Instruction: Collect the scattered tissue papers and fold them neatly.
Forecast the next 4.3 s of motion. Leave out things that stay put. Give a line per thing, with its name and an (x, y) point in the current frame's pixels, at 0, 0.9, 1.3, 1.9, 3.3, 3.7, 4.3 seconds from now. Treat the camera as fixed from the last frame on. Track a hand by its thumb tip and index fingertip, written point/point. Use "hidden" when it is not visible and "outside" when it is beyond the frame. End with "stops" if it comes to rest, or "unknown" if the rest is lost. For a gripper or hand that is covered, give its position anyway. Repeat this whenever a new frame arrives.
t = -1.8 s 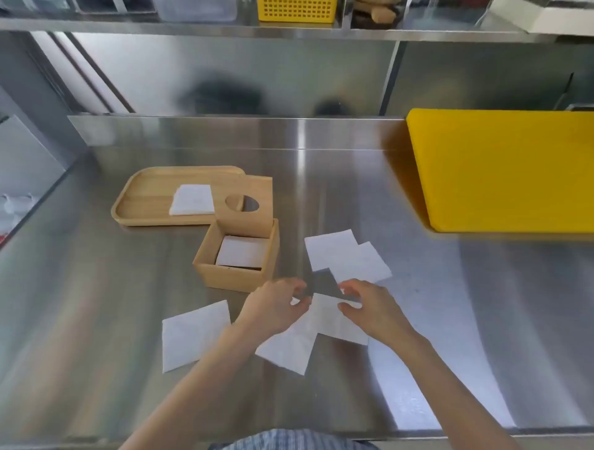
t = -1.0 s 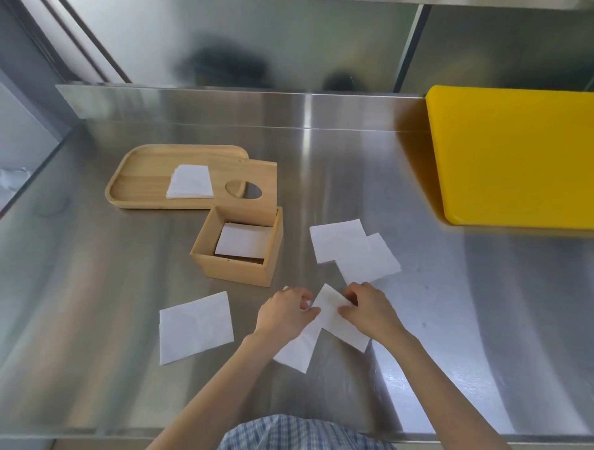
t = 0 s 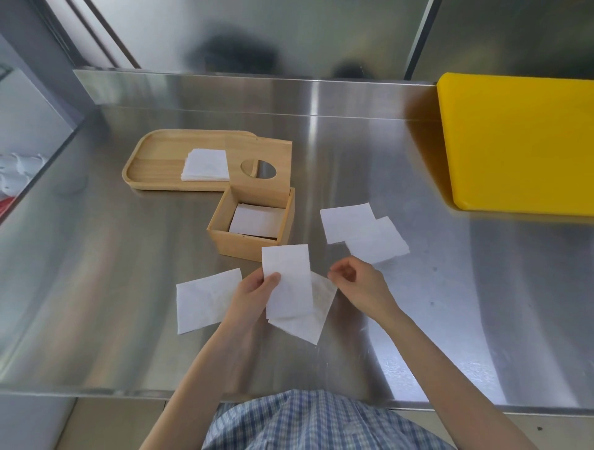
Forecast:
white tissue paper: (309, 321) (336, 270) (335, 270) (319, 287) (328, 258) (328, 262) (335, 304)
white tissue paper: (347, 222) (347, 222) (347, 222) (347, 222) (347, 222) (339, 216) (332, 245)
left hand: (276, 272)/(284, 275) (265, 278)/(276, 276) (282, 277)/(298, 276) (292, 269)/(308, 275) (311, 256)/(317, 254) (310, 260)/(316, 257) (314, 271)/(325, 266)
right hand: (330, 269)/(330, 267) (348, 266)/(348, 263) (343, 246)/(334, 244) (329, 260)/(324, 256) (350, 220)/(347, 196) (352, 213)/(351, 208) (331, 249)/(330, 237)

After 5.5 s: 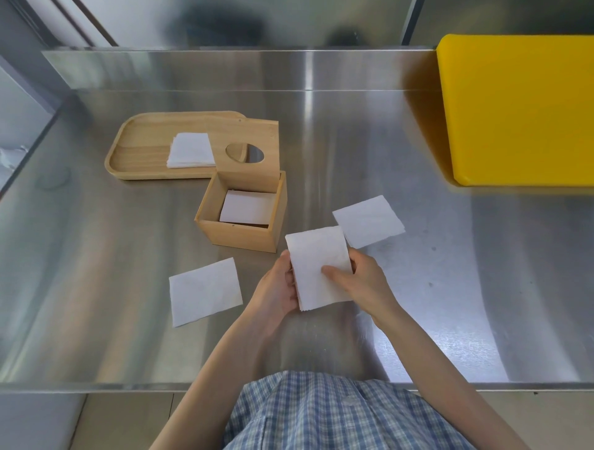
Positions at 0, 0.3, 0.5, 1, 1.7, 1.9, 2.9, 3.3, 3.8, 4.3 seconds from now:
white tissue paper: (368, 222) (368, 222) (368, 222) (368, 222) (363, 225) (356, 224) (298, 277) (249, 302) (160, 313) (92, 286)
left hand: (295, 250)/(314, 255) (303, 258)/(316, 258) (304, 253)/(316, 253) (304, 246)/(315, 247) (299, 253)/(307, 253) (296, 258)/(301, 257) (274, 254)/(294, 262) (246, 286)/(262, 284) (170, 294)/(186, 295) (125, 271)/(134, 274)
right hand: (324, 264)/(324, 255) (328, 253)/(329, 254) (360, 233)/(362, 232) (359, 217)/(354, 190) (367, 210)/(367, 210) (354, 211)/(353, 212) (310, 257)/(312, 253) (271, 273)/(276, 273) (219, 271)/(216, 278) (202, 281)/(204, 256)

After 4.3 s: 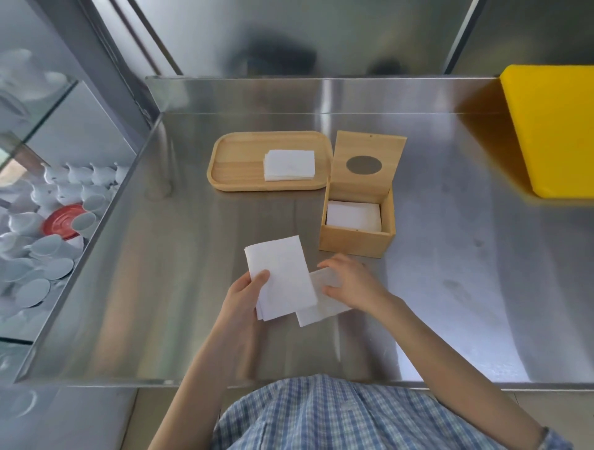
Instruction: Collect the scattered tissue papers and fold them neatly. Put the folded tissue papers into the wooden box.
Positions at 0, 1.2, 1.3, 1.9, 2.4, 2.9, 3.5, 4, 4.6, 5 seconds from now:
white tissue paper: (281, 277) (289, 303) (294, 303) hidden hidden hidden hidden hidden hidden hidden
white tissue paper: (322, 299) (296, 248) (287, 255) (292, 272) (288, 271) (281, 247) (301, 254) (341, 225) (356, 206) (357, 213)
left hand: (270, 271)/(281, 273) (286, 271)/(295, 266) (286, 270)/(295, 266) (267, 257)/(292, 257) (275, 266)/(290, 262) (269, 248)/(283, 240) (275, 238)/(279, 242) (313, 214)/(315, 221) (333, 195)/(327, 199) (333, 206)/(330, 198)
right hand: (322, 283)/(318, 261) (302, 248)/(293, 236) (297, 259)/(290, 248) (304, 270)/(302, 264) (301, 264)/(303, 262) (297, 264)/(294, 264) (325, 256)/(323, 249) (367, 223)/(380, 219) (386, 199)/(379, 197) (387, 205)/(379, 203)

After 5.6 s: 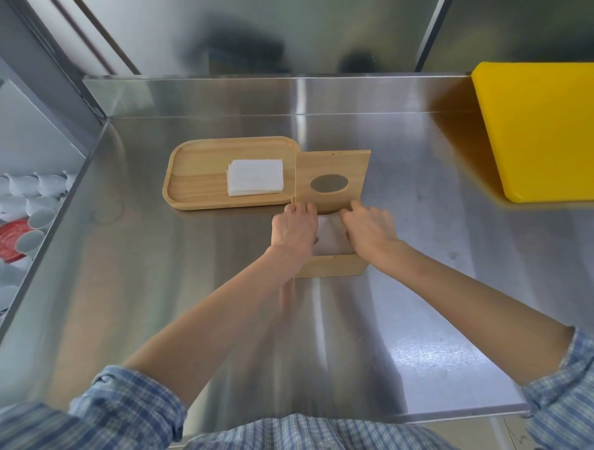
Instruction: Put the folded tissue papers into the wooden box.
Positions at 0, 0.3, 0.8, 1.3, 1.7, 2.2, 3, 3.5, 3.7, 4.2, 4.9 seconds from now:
stack of white tissues: (255, 177) (255, 177) (255, 177) (255, 177) (255, 177) (255, 177) (254, 176) (250, 176) (247, 172) (224, 165) (239, 232)
left hand: (312, 230)/(305, 209) (317, 228)/(314, 216) (320, 241)/(314, 232) (289, 212)/(293, 207) (243, 198)/(245, 192) (221, 181)/(224, 178) (237, 177)/(225, 180) (232, 179)/(226, 176) (230, 170)/(225, 167) (212, 164)/(222, 166) (229, 236)/(232, 214)
right hand: (360, 226)/(351, 218) (348, 225)/(337, 219) (342, 237)/(346, 244) (327, 217)/(321, 200) (276, 206)/(273, 193) (250, 185)/(256, 175) (267, 177)/(291, 171) (264, 181)/(279, 168) (260, 179)/(276, 167) (245, 169)/(258, 152) (280, 213)/(277, 207)

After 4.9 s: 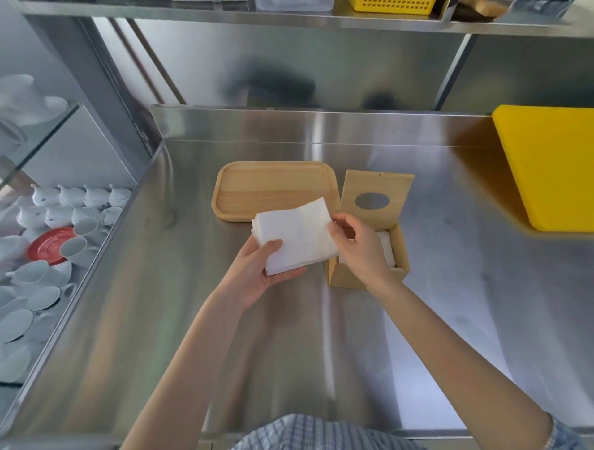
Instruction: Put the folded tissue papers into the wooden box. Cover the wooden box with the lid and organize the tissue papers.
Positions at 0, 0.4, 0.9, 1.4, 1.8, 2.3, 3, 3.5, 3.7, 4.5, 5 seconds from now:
stack of white tissues: (295, 237) (328, 250) (365, 248) (375, 242) (374, 244) (375, 246) (370, 247) (379, 244) stops
wooden box lid with oval hole: (373, 199) (373, 199) (373, 199) (373, 199) (373, 199) (373, 199) (373, 199) (373, 199) (373, 199) (372, 206) (370, 227)
left hand: (285, 240)/(288, 221) (313, 255)/(318, 233) (332, 238)/(339, 247) (343, 232)/(341, 235) (342, 237)/(343, 229) (352, 237)/(346, 217) (357, 254)/(349, 238) (351, 215)/(352, 207) (350, 192)/(347, 177) (353, 185)/(353, 181) (357, 235)/(361, 228)
right hand: (331, 222)/(326, 217) (353, 238)/(339, 243) (391, 241)/(390, 235) (399, 241)/(400, 228) (397, 240)/(391, 230) (395, 238)/(394, 225) (389, 249)/(380, 245) (400, 209)/(392, 200) (405, 191)/(409, 160) (413, 189)/(400, 177) (411, 239)/(398, 229)

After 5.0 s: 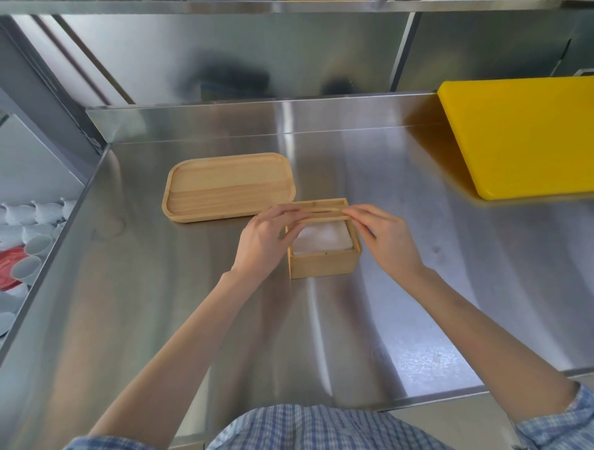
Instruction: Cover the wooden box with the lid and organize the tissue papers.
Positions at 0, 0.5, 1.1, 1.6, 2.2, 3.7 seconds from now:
stack of white tissues: (321, 237) (321, 237) (321, 237) (321, 237) (321, 237) (312, 223)
wooden box lid with oval hole: (318, 212) (321, 225) stops
left hand: (302, 222)/(306, 214) (299, 252)/(305, 244) (297, 255)/(304, 244) (296, 245)/(292, 227) (298, 234)/(285, 226) (298, 237)/(290, 232)
right hand: (356, 220)/(344, 211) (350, 246)/(340, 239) (351, 252)/(340, 241) (347, 246)/(339, 241) (320, 224)/(315, 223) (322, 206)/(323, 208)

